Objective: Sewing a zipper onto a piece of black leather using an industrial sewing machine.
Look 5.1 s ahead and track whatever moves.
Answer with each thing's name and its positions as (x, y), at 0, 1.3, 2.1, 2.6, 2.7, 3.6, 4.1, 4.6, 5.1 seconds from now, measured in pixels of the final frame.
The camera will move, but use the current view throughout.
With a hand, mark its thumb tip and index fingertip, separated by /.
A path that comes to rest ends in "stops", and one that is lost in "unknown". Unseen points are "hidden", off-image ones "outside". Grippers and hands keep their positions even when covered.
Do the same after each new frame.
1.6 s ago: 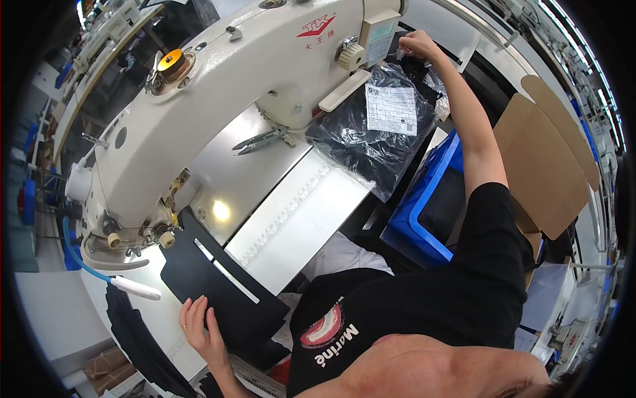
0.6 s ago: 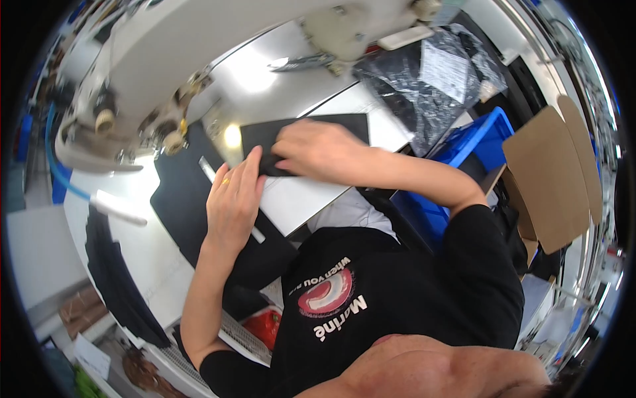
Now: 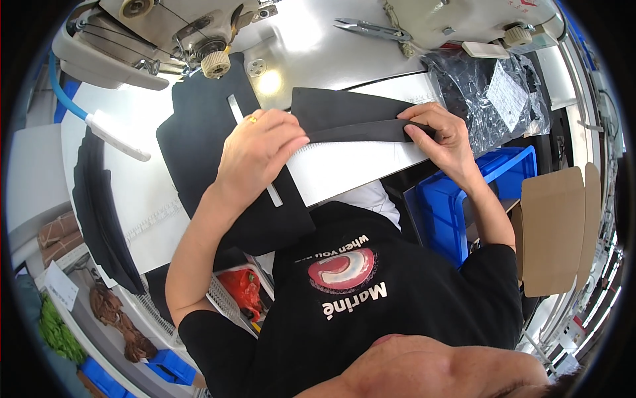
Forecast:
dark folded lining piece: (350, 116) (352, 140) (320, 120) (325, 120) (327, 121) (337, 126) (337, 126) (339, 124) (339, 121)
black zipper: hidden hidden (528, 82) (479, 249) (386, 222) (318, 124) (311, 128) stops
left hand: (303, 146)/(296, 135) (312, 156)/(296, 120) (289, 107)/(287, 75) (301, 107)/(298, 82) (305, 108)/(302, 82) (291, 116)/(302, 93) (290, 117)/(304, 91) (294, 118)/(315, 99) (294, 111)/(310, 92)
right hand: (409, 130)/(408, 128) (395, 194)/(392, 187) (531, 76)/(529, 78) (526, 191)/(511, 205) (367, 120)/(370, 129) (300, 54)/(311, 60) (305, 71)/(317, 54) (329, 82)/(330, 68) (329, 80)/(319, 65)

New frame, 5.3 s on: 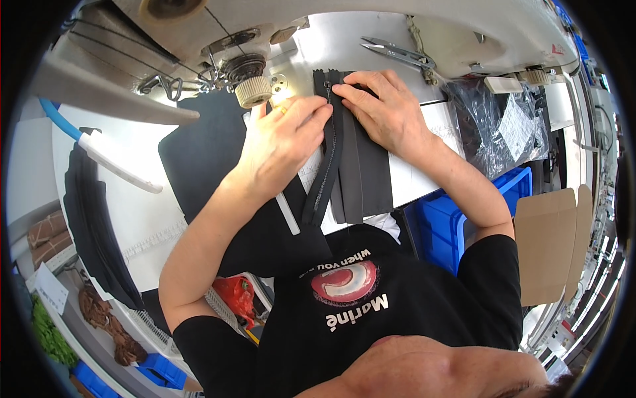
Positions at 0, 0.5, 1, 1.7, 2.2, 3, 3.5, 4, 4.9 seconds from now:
black leather panel with slot: (227, 171) (227, 171) (227, 171) (227, 171) (227, 171) (227, 171) (234, 202) (244, 186) (248, 185)
dark folded lining piece: (361, 151) (313, 161) stops
black zipper: (331, 149) (329, 155) (331, 160) (344, 155) (333, 155) (264, 183) stops
left hand: (312, 134)/(326, 110) (314, 108)/(319, 97) (312, 105)/(317, 93) (322, 123)/(319, 92) (324, 167)/(314, 100) (316, 249)/(311, 182) (254, 277)/(253, 256) (278, 269)/(289, 247) (283, 264)/(298, 240)
right hand: (350, 103)/(339, 88) (342, 231)/(325, 218) (347, 218)/(333, 208) (372, 204)/(368, 202) (356, 186)/(349, 169) (338, 134)/(333, 98) (294, 175)/(275, 143) (282, 167)/(257, 134) (286, 154)/(263, 127)

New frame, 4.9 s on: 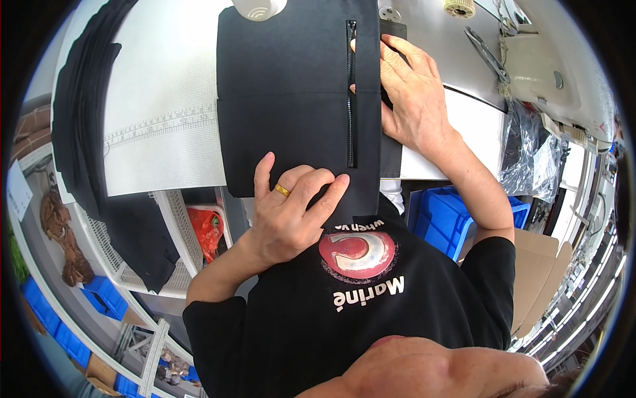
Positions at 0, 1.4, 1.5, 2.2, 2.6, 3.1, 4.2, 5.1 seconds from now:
black leather panel with slot: (303, 99) (309, 106) (310, 103) (309, 105) (309, 107) (310, 108) (310, 106) (308, 85)
black zipper: (352, 99) (352, 99) (352, 99) (352, 99) (352, 99) (352, 99) (353, 93) (353, 68)
left hand: (308, 201)/(344, 178) (329, 72)/(334, 44) (328, 71)/(335, 42) (335, 83)/(345, 40) (335, 84)/(347, 41) (339, 87)/(347, 42) (339, 85)/(345, 42) (341, 59)/(348, 21)
right hand: (362, 84)/(356, 48) (365, 98)/(361, 59) (365, 97)/(361, 58) (363, 94)/(359, 55) (363, 97)/(360, 56) (374, 64)/(373, 33) (363, 63)/(357, 33) (361, 50)/(358, 15)

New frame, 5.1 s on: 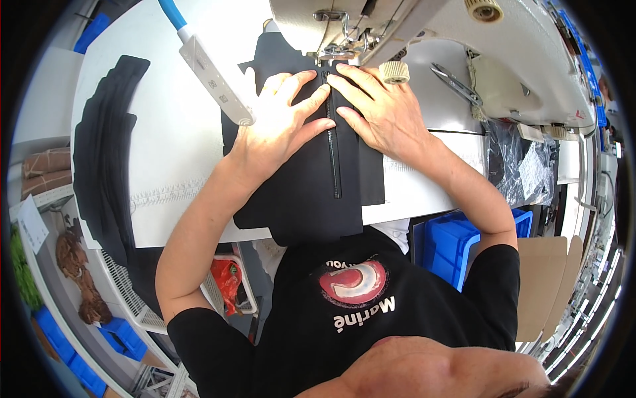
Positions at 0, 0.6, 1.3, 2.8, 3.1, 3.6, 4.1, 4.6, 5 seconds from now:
dark folded lining piece: (366, 147) (368, 141) (361, 128) (370, 126) (369, 126) (366, 126) (377, 131) stops
right hand: (341, 110)/(334, 79) (343, 110)/(337, 81) (416, 129)/(419, 95) (599, 109)/(592, 104) (597, 111)/(591, 107) (597, 131)/(592, 123) (334, 99)/(332, 54) (341, 98)/(333, 74) (345, 92)/(337, 75)

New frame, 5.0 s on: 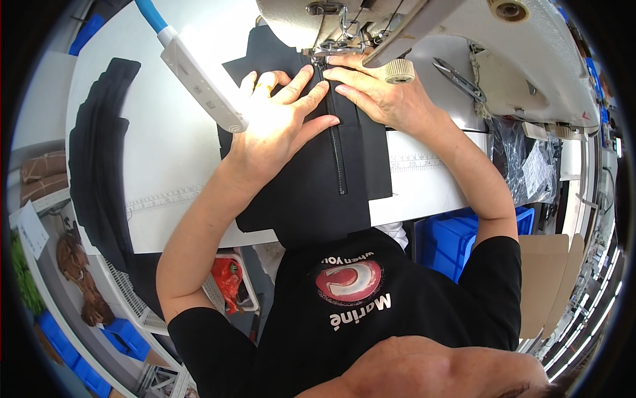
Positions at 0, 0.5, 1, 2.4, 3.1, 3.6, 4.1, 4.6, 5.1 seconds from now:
black leather panel with slot: (302, 146) (298, 142) (299, 140) (282, 123) (283, 116) (284, 108) (280, 101) (285, 120) (290, 128)
black zipper: (334, 129) (329, 125) (329, 122) (322, 123) (327, 111) (325, 109) (322, 101) (323, 109) (327, 118)
left hand: (327, 122)/(322, 83) (319, 120)/(316, 84) (320, 116)/(314, 80) (314, 173)/(315, 157) (318, 147)/(312, 137) (319, 152)/(309, 141) (314, 147)/(305, 140) (316, 160)/(312, 148) (308, 208)/(326, 183)
right hand: (340, 91)/(331, 73) (336, 86)/(329, 70) (350, 82)/(333, 68) (378, 213)/(377, 202) (351, 181)/(336, 169) (351, 179)/(336, 167) (343, 184)/(331, 169) (346, 200)/(333, 183) (342, 225)/(342, 215)

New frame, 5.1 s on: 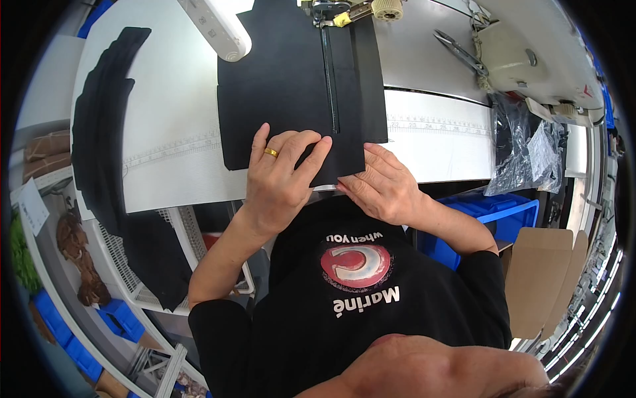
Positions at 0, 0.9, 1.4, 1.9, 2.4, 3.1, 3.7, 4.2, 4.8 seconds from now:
black leather panel with slot: (293, 85) (292, 84) (292, 85) (292, 84) (292, 85) (292, 88) (291, 72) (288, 53) (283, 29)
dark folded lining piece: (370, 80) (370, 80) (370, 80) (370, 80) (368, 71) (362, 65) (363, 51) (361, 36) hidden
black zipper: (330, 75) (330, 75) (330, 75) (330, 75) (331, 70) (328, 67) (329, 57) (326, 43) (324, 36)
left hand: (307, 168)/(327, 139) (313, 159)/(324, 145) (312, 158)/(323, 146) (305, 165)/(326, 143) (333, 192)/(324, 146) (312, 97)/(319, 70) (313, 92)/(316, 58) (310, 73)/(316, 47) (316, 79)/(316, 51)
right hand: (342, 187)/(342, 175) (348, 189)/(343, 175) (345, 188)/(343, 173) (345, 188)/(343, 174) (360, 146)/(339, 125) (356, 150)/(336, 130) (353, 131)/(333, 109) (348, 105)/(330, 82) (339, 75)/(327, 51)

